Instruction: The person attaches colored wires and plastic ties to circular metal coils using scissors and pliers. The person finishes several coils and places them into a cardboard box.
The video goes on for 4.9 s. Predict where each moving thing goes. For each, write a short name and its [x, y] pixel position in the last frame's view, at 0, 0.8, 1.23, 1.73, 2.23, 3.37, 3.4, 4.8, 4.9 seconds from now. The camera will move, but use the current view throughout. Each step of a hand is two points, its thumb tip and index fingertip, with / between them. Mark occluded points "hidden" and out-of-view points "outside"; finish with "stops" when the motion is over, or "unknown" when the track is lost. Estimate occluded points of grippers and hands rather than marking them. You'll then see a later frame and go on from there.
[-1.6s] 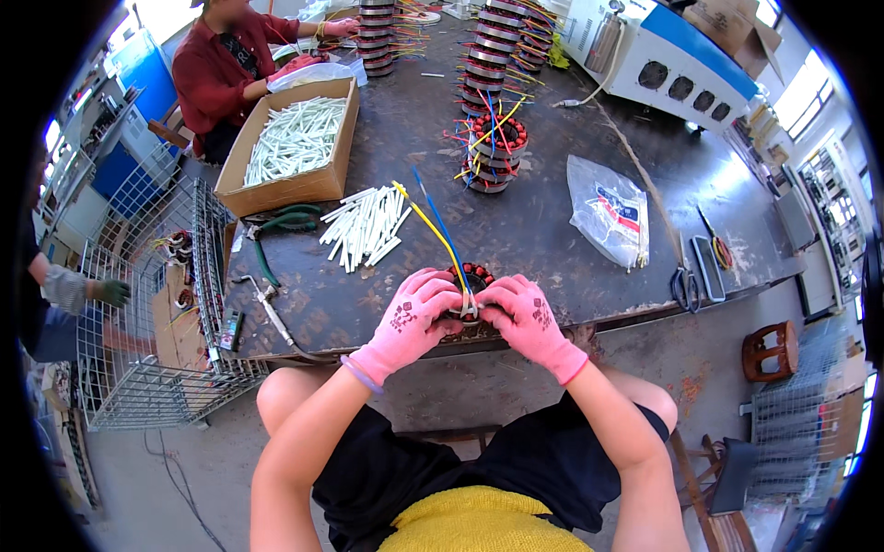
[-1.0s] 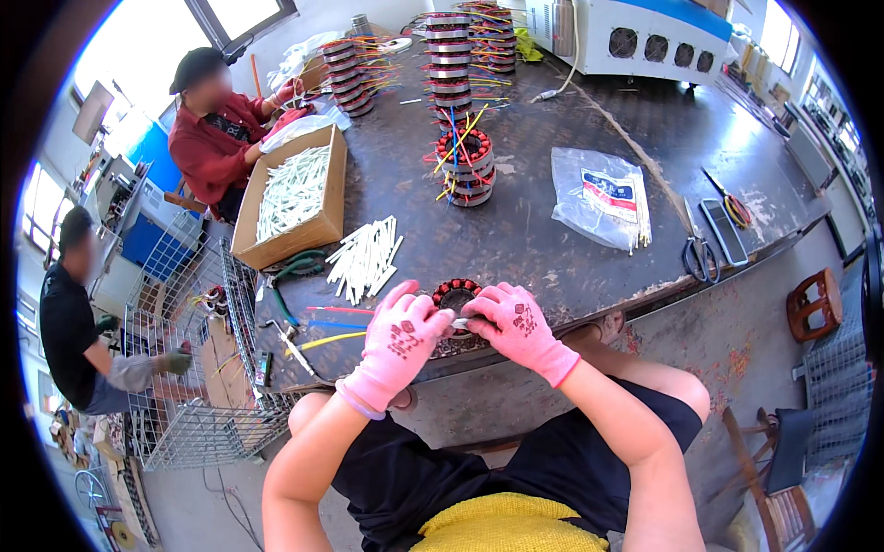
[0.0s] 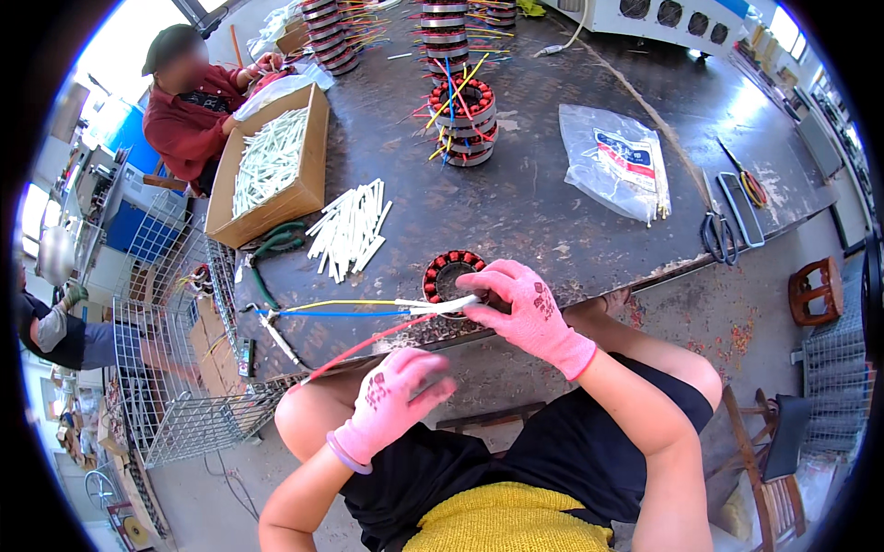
left hand: [451, 391]/[441, 369] [427, 307]/[420, 300] [439, 298]/[444, 292] [429, 330]/[424, 313] [455, 287]/[452, 283] [447, 322]/[449, 298] [447, 324]/[449, 298] [461, 335]/[465, 310] [462, 332]/[464, 310]
right hand: [469, 316]/[466, 291] [462, 328]/[465, 307] [459, 316]/[468, 304] [470, 304]/[466, 285] [471, 305]/[472, 287] [474, 305]/[467, 292] [474, 309]/[468, 293] [490, 310]/[484, 298] [486, 310]/[482, 294]

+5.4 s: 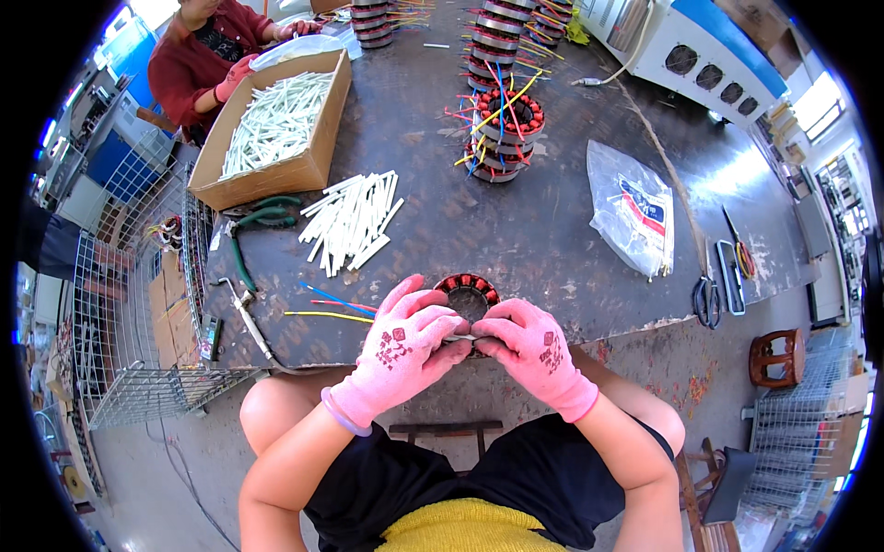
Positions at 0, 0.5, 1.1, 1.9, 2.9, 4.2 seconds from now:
white plastic cable tie: hidden hidden hidden hidden [636, 283] [532, 401]
right hand: [482, 345]/[481, 326] [486, 349]/[479, 332] [488, 348]/[488, 329] [474, 345]/[477, 334] [632, 306]/[636, 294] [543, 433]/[556, 429]

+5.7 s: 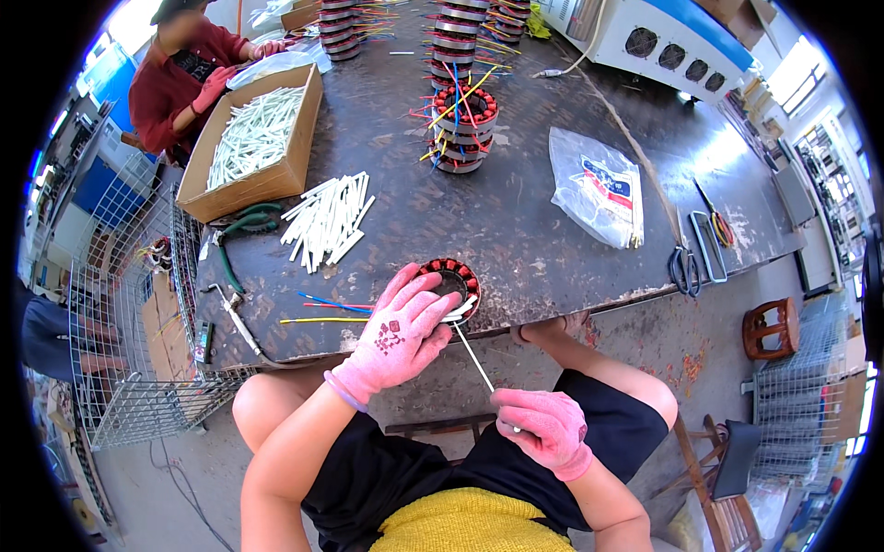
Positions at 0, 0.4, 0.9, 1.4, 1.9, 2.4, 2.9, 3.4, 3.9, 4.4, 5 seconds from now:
red-wound circular coil with colored wires: [447, 290] [447, 290] [447, 292] [447, 291] [447, 293] [447, 292] [448, 292] [448, 291] [448, 293] [450, 289] [423, 290]
white plastic cable tie: [483, 375] [480, 371] [454, 312] [461, 321] [460, 323] [461, 320] [461, 322] [465, 325] [472, 312] [486, 330] [426, 253]
left hand: [444, 331]/[461, 295] [444, 329]/[461, 293] [436, 323]/[436, 262] [441, 329]/[459, 304] [441, 328]/[460, 303] [442, 329]/[462, 304] [446, 326]/[461, 306] [449, 319]/[460, 307] [450, 319]/[460, 305] [445, 315]/[455, 299] [441, 324]/[445, 310]
right hand: [495, 428]/[500, 411] [488, 415]/[494, 402] [462, 358]/[460, 341] [468, 334]/[458, 343] [470, 330]/[458, 341] [471, 330]/[459, 341] [461, 315]/[456, 336] [470, 328]/[474, 314] [487, 310]/[483, 293] [469, 334]/[469, 330] [436, 257]/[440, 260]

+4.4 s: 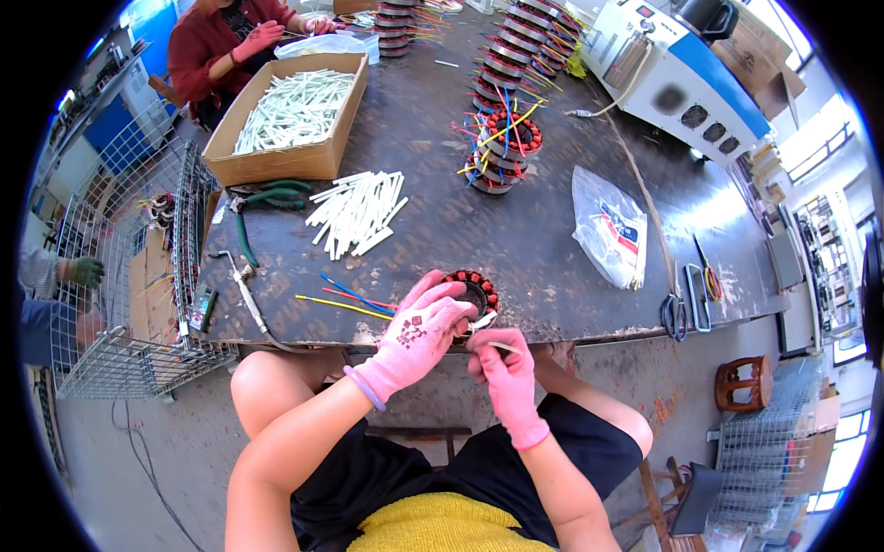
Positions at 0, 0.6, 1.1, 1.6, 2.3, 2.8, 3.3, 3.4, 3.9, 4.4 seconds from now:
red-wound circular coil with colored wires: [467, 301] [441, 297] [456, 301] [456, 301] [464, 297] [469, 299] stops
white plastic cable tie: [497, 344] [451, 262] [456, 309] [456, 323] [492, 306] [505, 308] stops
white plastic cable tie: hidden hidden hidden [613, 301] [578, 348] [483, 381] [481, 384] [481, 384] [471, 365] [470, 332]
right hand: [481, 345]/[480, 341] [460, 268]/[463, 271] [630, 294]/[633, 287] [606, 332]/[608, 319] [566, 394]/[586, 386] [485, 437]/[492, 435] [478, 438]/[489, 437] [475, 437]/[488, 434] [465, 416]/[472, 406] [469, 361]/[466, 347]

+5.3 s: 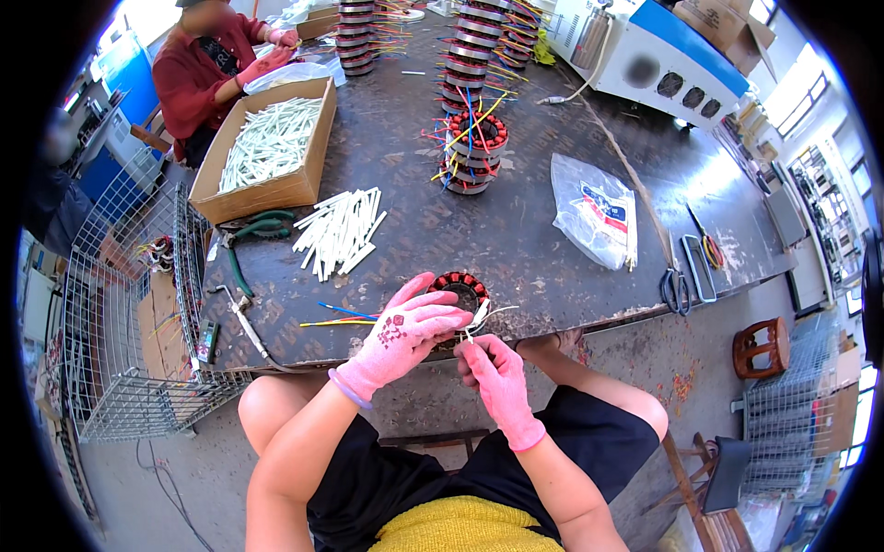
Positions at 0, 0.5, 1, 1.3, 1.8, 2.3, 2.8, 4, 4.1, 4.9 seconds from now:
white plastic cable tie: [500, 309] [500, 312] [497, 304] [488, 280] hidden hidden hidden hidden hidden hidden
white plastic cable tie: [467, 337] [465, 339] [475, 329] [474, 353] [451, 271] [448, 331] [440, 334] [450, 337] stops
white plastic cable tie: hidden hidden hidden hidden hidden hidden [614, 281] [614, 310] [602, 319] [529, 345]
left hand: [444, 336]/[468, 320] [456, 335]/[466, 323] [462, 332]/[467, 321] [457, 329]/[469, 304] [448, 334]/[457, 320] [451, 339]/[456, 319] [447, 341]/[453, 319] [452, 344]/[459, 321] [452, 346]/[460, 321] [460, 352]/[461, 323]
right hand: [466, 346]/[456, 352] [475, 337]/[479, 335] [488, 330]/[487, 320] [474, 337]/[470, 318] [467, 304]/[459, 300] [596, 282]/[598, 270] [614, 302]/[612, 296] [601, 333]/[605, 322] [599, 343]/[603, 335] [569, 364]/[557, 350]

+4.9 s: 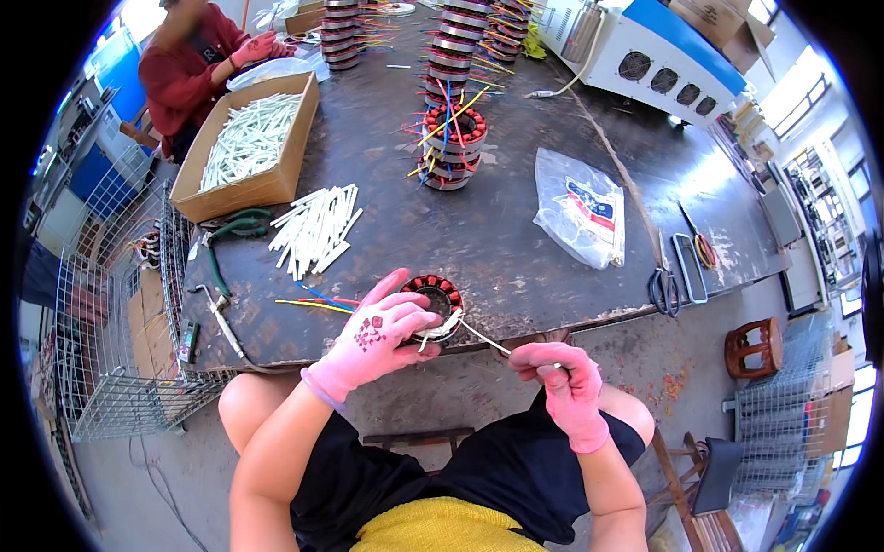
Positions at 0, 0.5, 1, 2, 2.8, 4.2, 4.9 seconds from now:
white plastic cable tie: [503, 349] [497, 351] [494, 349] [457, 327] [471, 323] [470, 327] [462, 335]
left hand: [435, 353]/[436, 323] [431, 353]/[435, 325] [431, 353]/[435, 325] [432, 352]/[436, 317] [442, 355]/[457, 315] [450, 355]/[463, 315] [453, 344]/[459, 320]
right hand: [545, 369]/[533, 355] [522, 370]/[513, 359] [518, 369]/[510, 355] [474, 330]/[464, 317] [475, 328]/[466, 334] [486, 331]/[476, 340] [467, 336]/[471, 323]

